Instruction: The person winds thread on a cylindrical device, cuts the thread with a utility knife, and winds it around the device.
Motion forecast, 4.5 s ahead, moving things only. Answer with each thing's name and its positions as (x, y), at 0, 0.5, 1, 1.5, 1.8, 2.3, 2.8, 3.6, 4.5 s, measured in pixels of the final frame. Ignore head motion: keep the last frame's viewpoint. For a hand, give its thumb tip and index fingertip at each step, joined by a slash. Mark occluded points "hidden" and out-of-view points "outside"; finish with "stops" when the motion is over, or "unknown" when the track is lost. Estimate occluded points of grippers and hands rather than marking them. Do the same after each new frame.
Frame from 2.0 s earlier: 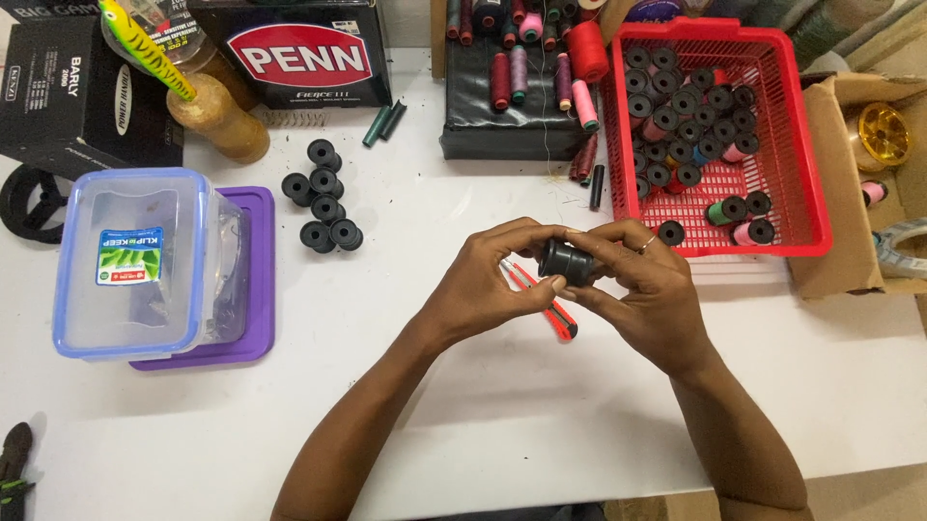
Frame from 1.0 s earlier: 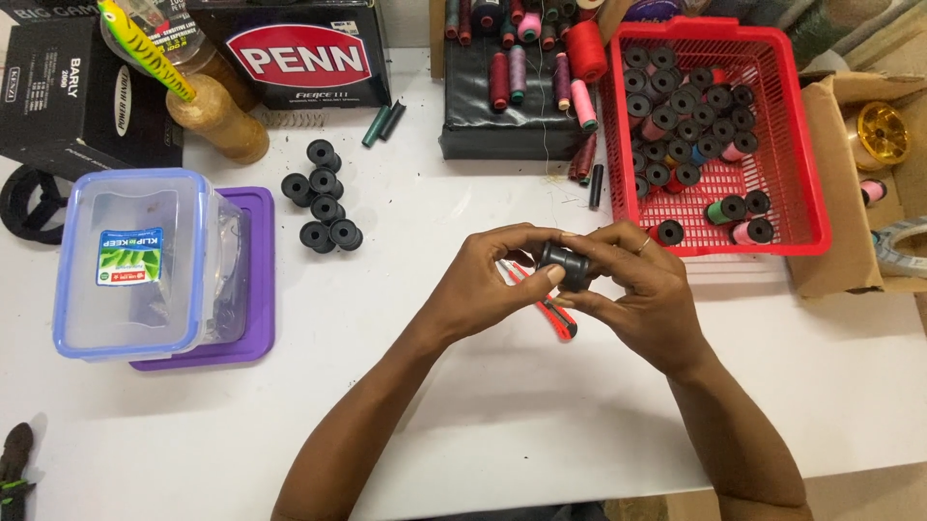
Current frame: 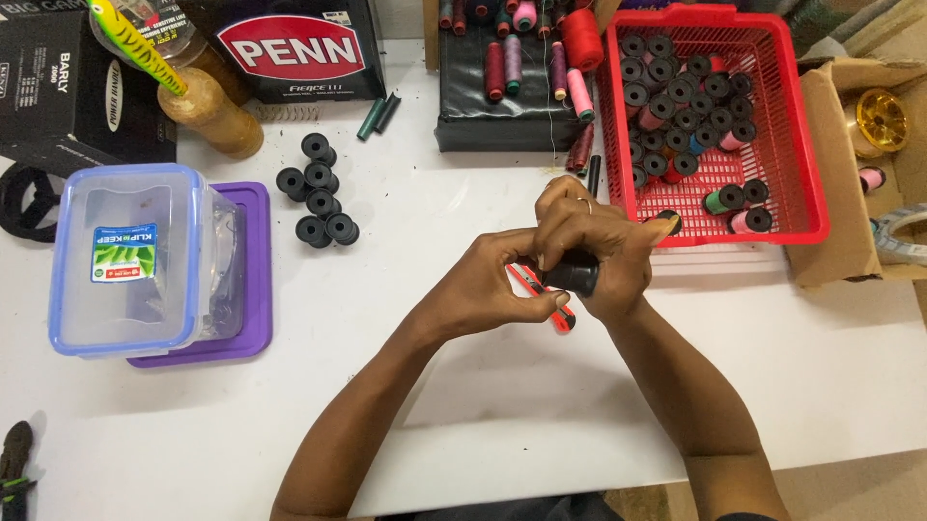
black plastic thread spool: (571, 272) (573, 274) (566, 260) (518, 293) (509, 265) (513, 239) (525, 250) (525, 242) (524, 239)
left hand: (563, 301)/(559, 279) (563, 310)/(563, 280) (538, 253)/(531, 239) (512, 293)/(511, 268) (512, 272)/(497, 246) (518, 255)/(499, 223) (527, 267)/(514, 234) (529, 262)/(508, 231) (519, 256)/(508, 250)
right hand: (676, 238)/(545, 274) (669, 231)/(555, 276) (657, 200)/(551, 251) (557, 331)/(514, 295) (554, 291)/(519, 238) (535, 231)/(534, 220) (529, 217)/(525, 229) (520, 212)/(518, 217) (514, 212)/(512, 215)

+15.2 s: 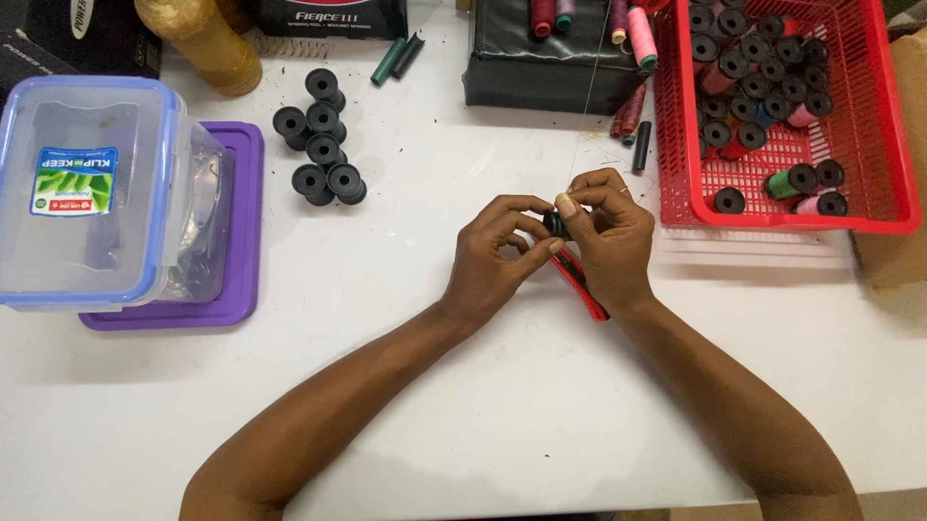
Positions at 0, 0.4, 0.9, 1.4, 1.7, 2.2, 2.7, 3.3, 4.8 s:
left hand: (560, 242)/(546, 240) (560, 242)/(547, 234) (558, 241)/(544, 236) (559, 242)/(546, 241) (561, 244)/(546, 243) (561, 244)/(547, 241) (563, 244)/(550, 240) (558, 245)/(548, 242) (567, 243)/(545, 216)

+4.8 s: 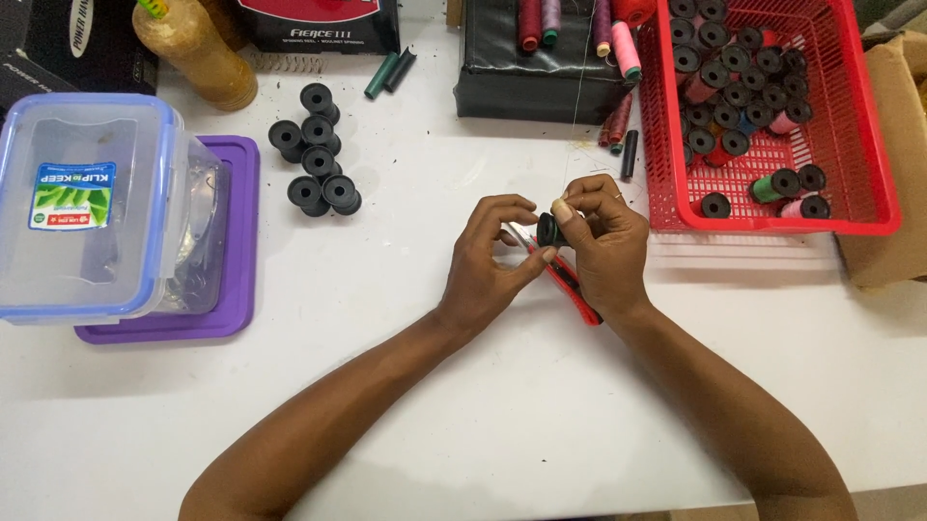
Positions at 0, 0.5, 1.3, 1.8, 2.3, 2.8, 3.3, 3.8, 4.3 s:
left hand: (556, 249)/(535, 223) (555, 250)/(538, 238) (549, 252)/(539, 252) stops

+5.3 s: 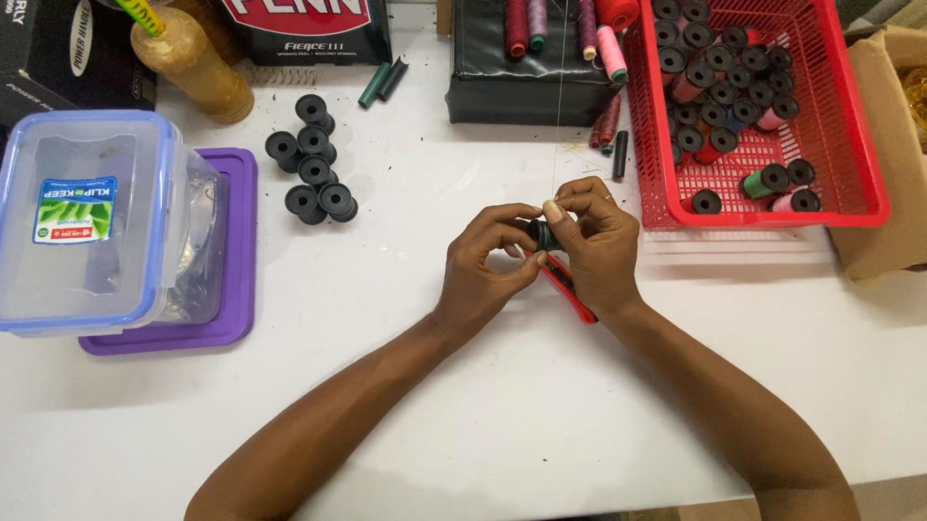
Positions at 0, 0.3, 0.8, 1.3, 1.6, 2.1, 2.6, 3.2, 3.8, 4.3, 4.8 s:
left hand: (545, 253)/(531, 252) (545, 253)/(533, 250) (548, 255)/(533, 250) (548, 254)/(530, 248) (546, 253)/(533, 251) (545, 252)/(532, 253) (547, 254)/(530, 251) (543, 251)/(529, 253) (547, 254)/(531, 248) (547, 257)/(517, 222) (542, 260)/(520, 230)

